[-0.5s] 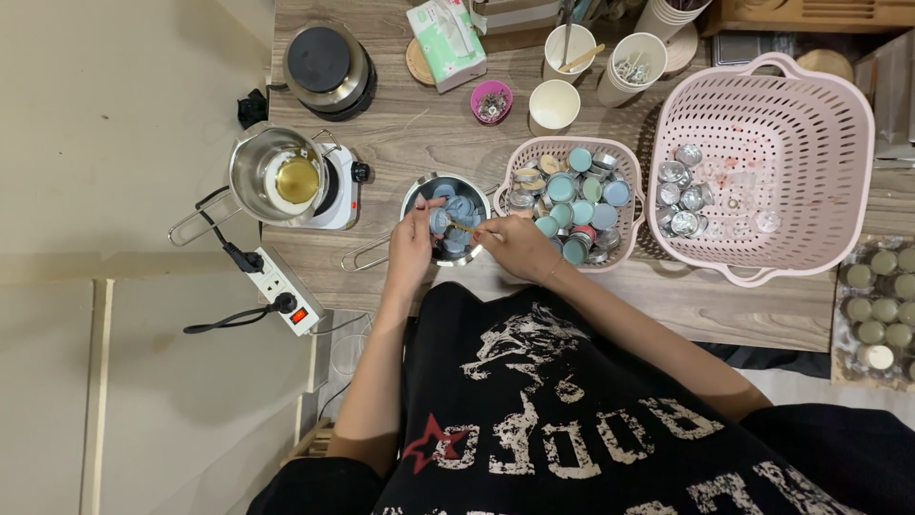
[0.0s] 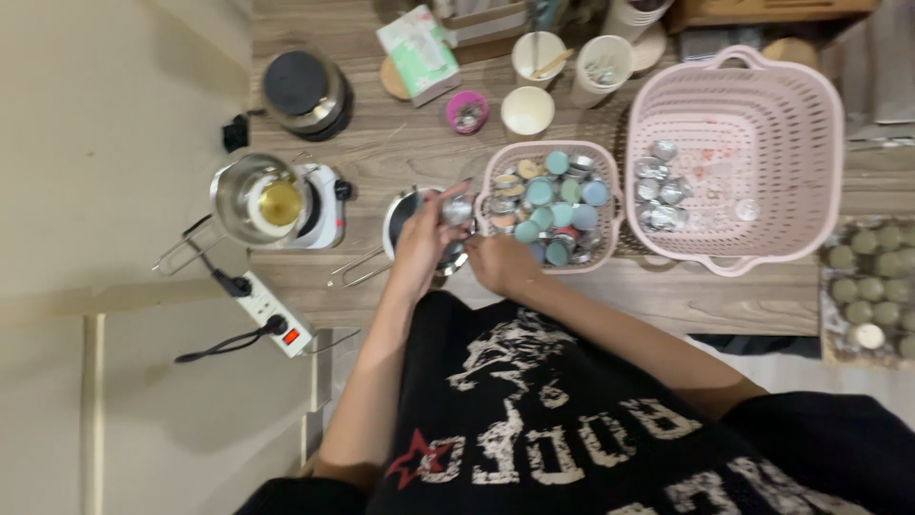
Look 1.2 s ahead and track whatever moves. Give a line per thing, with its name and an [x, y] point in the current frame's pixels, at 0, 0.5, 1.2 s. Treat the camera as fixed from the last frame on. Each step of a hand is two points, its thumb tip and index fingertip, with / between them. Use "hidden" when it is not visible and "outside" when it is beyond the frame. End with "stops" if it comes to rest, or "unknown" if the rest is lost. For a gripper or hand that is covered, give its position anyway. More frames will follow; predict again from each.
small aluminum tealight cup: [457, 210] [651, 181] hidden
left hand: [431, 198]/[461, 197] [647, 198]/[650, 169] [411, 226]/[417, 214]
right hand: [467, 250]/[468, 247] [465, 246]/[464, 247] [459, 246]/[448, 254]

